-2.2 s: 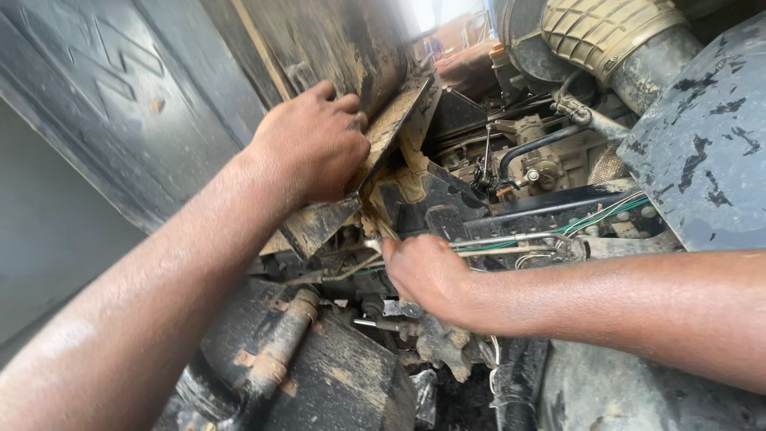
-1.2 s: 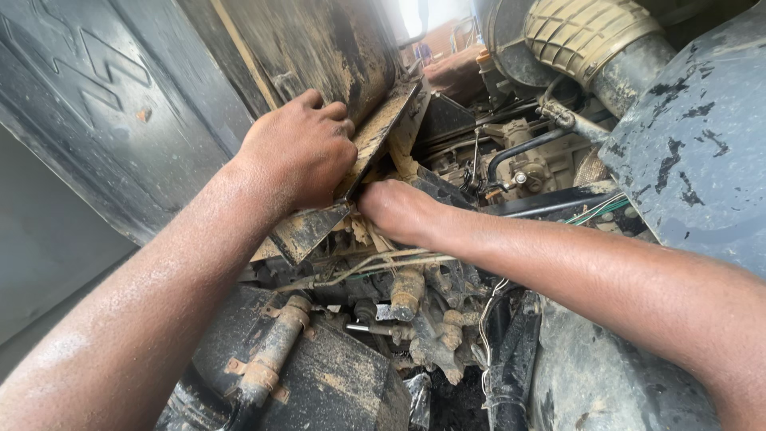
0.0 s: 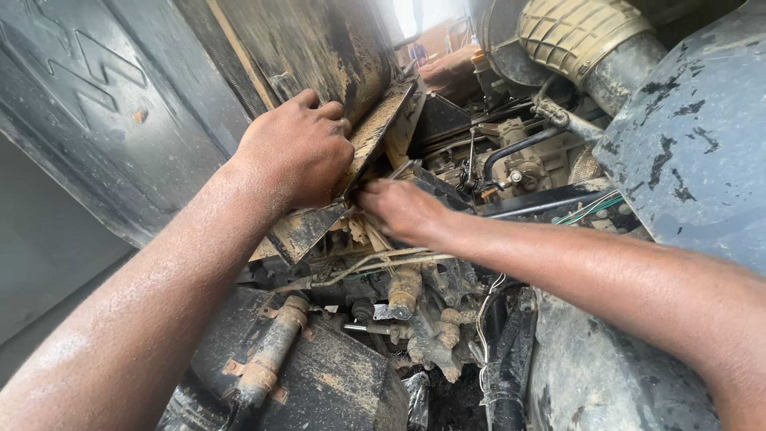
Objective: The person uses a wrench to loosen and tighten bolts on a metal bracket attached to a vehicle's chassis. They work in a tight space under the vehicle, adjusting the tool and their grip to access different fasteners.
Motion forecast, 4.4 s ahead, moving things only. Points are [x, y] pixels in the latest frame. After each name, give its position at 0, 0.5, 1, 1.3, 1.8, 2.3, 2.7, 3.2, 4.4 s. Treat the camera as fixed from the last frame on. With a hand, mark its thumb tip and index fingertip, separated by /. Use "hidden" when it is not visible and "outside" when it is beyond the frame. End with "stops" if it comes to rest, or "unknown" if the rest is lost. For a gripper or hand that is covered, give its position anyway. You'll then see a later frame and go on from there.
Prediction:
silver offset ring wrench: [407, 226] [443, 196] [418, 198] [405, 198] [366, 106] [367, 144] [361, 144] [355, 149] [355, 149]
left hand: [326, 176]/[315, 161] [329, 181]/[319, 165] [395, 213]/[393, 195] [348, 222]/[353, 214] [340, 207]/[349, 209] [352, 202]/[363, 203] [333, 198]/[349, 210] [336, 214]/[334, 201] [330, 197]/[343, 215]
right hand: [378, 211]/[373, 208] [379, 220]/[381, 204] [427, 260]/[409, 244] [432, 217]/[430, 213] [381, 124]/[386, 122] [294, 150]/[337, 140] [294, 147]/[314, 131] [289, 149]/[306, 116] [299, 152]/[315, 125]

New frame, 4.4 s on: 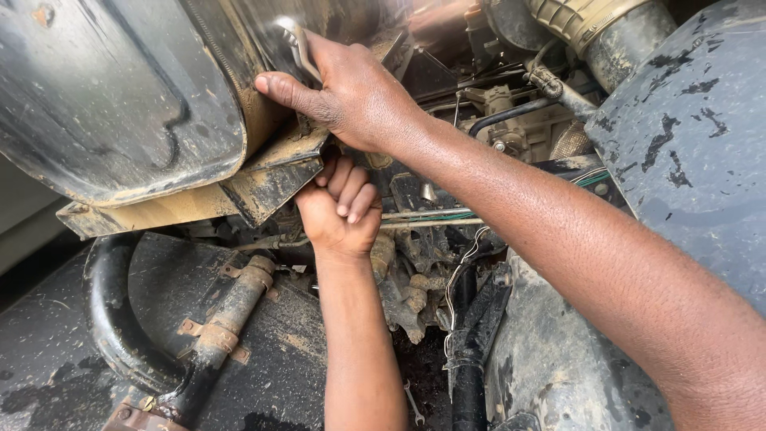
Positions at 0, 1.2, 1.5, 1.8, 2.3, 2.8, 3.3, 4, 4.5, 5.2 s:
left hand: [306, 153]/[322, 176] [311, 170]/[324, 150] [316, 159]/[341, 154] [307, 169]/[317, 176] [307, 165]/[326, 160] [299, 147]/[319, 174] [310, 165]/[323, 175] [300, 164]/[325, 172] [311, 177]/[301, 159] [310, 177]/[312, 161]
right hand: [269, 91]/[291, 60] [262, 90]/[284, 64] [255, 88]/[279, 67] [255, 89]/[292, 73] [262, 88]/[289, 68] [261, 87]/[292, 68] [254, 88]/[289, 73] [262, 92]/[289, 74] stops

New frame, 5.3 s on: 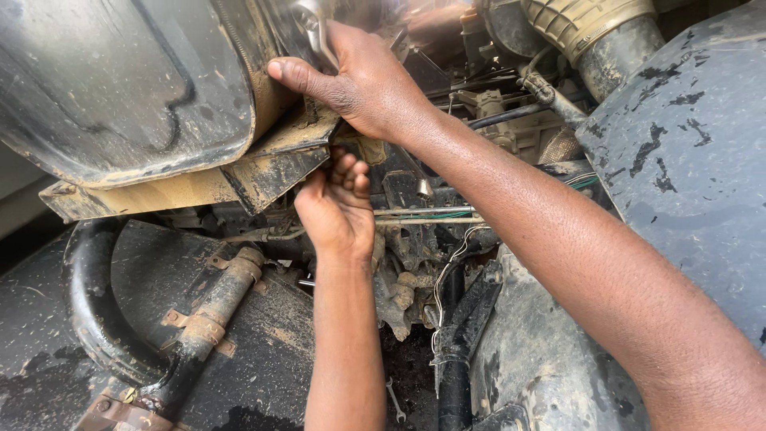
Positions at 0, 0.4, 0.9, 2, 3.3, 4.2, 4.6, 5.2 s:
silver offset ring wrench: [353, 86] [351, 86] [353, 86] [458, 47] [442, 65] [425, 77] [426, 61] [432, 52]
small metal nut: hidden [321, 181] [323, 179] hidden [491, 200] hidden hidden hidden
left hand: [311, 161]/[331, 151] [308, 167]/[320, 153] [334, 173]/[346, 168] [610, 281]/[620, 262] [295, 134]/[306, 94] [375, 36]/[384, 13] [391, 15]/outside [388, 14]/[386, 3]
right hand: [275, 76]/[292, 49] [275, 80]/[295, 54] [278, 80]/[303, 40] [481, 73]/[472, 56] [429, 77]/[430, 80] [416, 92]/[416, 95] [410, 77]/[410, 77] [414, 53]/[420, 51]

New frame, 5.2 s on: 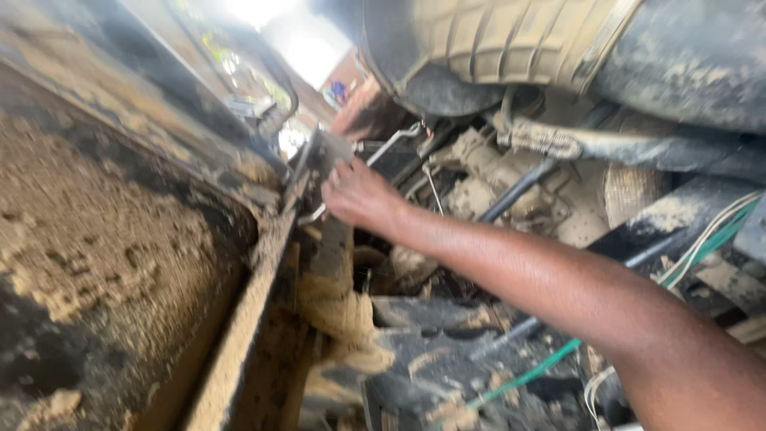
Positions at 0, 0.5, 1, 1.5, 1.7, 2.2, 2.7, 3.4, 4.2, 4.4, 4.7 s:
silver offset ring wrench: [363, 169] [341, 168] [358, 162] [340, 178] [342, 203] [362, 209] [354, 154] [352, 148] [386, 199] [376, 173] [347, 177]
left hand: [234, 218]/[224, 199] [181, 245]/[167, 230] [156, 274]/[135, 262] [114, 360]/[88, 350] [42, 327]/outside [254, 199]/[257, 198] [238, 180]/[245, 179] [241, 176]/[242, 173] [243, 186]/[247, 180] [242, 175]/[244, 178] [241, 182]/[237, 187]
right hand: [340, 188]/[346, 179] [347, 162]/[333, 146] [350, 150]/[388, 140] [344, 175]/[371, 158] [360, 209]/[380, 205] [337, 225]/[347, 229] [340, 193]/[337, 191] [330, 192]/[341, 179] [348, 202]/[348, 207] [351, 194]/[340, 188] [331, 191]/[330, 196]

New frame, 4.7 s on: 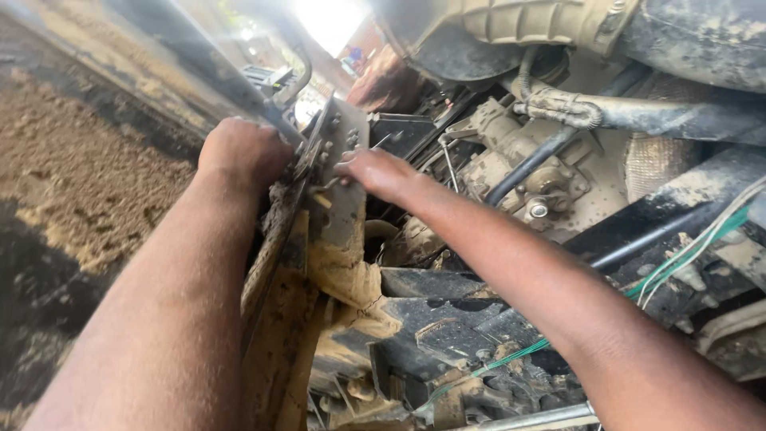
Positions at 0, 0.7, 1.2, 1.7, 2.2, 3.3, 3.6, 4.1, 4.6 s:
silver offset ring wrench: [359, 160] [367, 146] [385, 173] [359, 147] [356, 139] [376, 159] [357, 152] [352, 153] [381, 191]
left hand: [258, 163]/[254, 168] [254, 175]/[263, 169] [265, 173]/[280, 145] [289, 197]/[296, 180] [280, 192]/[291, 184] [277, 171]/[285, 166] [277, 164]/[282, 164] [282, 146]/[282, 148] [269, 168]/[272, 171]
right hand: [343, 174]/[343, 179] [344, 168]/[356, 164] [368, 179]/[373, 179] [346, 164]/[338, 166] [351, 167]/[337, 156] [360, 174]/[349, 170] [337, 166]/[329, 169] [336, 165]/[336, 160] [354, 203]/[353, 203]

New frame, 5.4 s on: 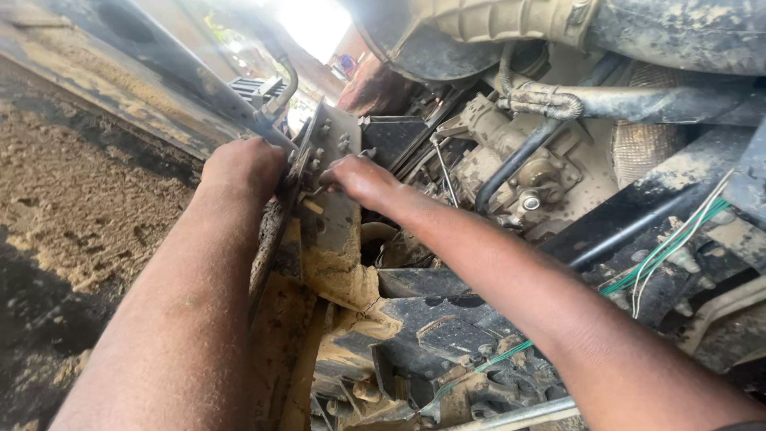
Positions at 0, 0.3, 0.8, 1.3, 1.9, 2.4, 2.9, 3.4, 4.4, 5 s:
silver offset ring wrench: [339, 174] [338, 170] [337, 154] [359, 200] [369, 158] [340, 163] [351, 152] [369, 202] [337, 154] [366, 194]
left hand: [262, 171]/[268, 173] [265, 179]/[268, 177] [267, 186]/[260, 183] [268, 181]/[271, 177] [259, 180]/[255, 180] [269, 181]/[268, 181] [266, 179]/[268, 178] [269, 186]/[267, 189] [266, 166]/[272, 172] [266, 170]/[271, 171]
right hand: [335, 184]/[331, 188] [336, 182]/[330, 172] [342, 170]/[330, 164] [333, 217]/[337, 216] [354, 182]/[357, 191] [336, 176]/[328, 171] [332, 177]/[337, 176] [343, 212]/[343, 205] [338, 176]/[325, 164] [328, 214]/[330, 205]

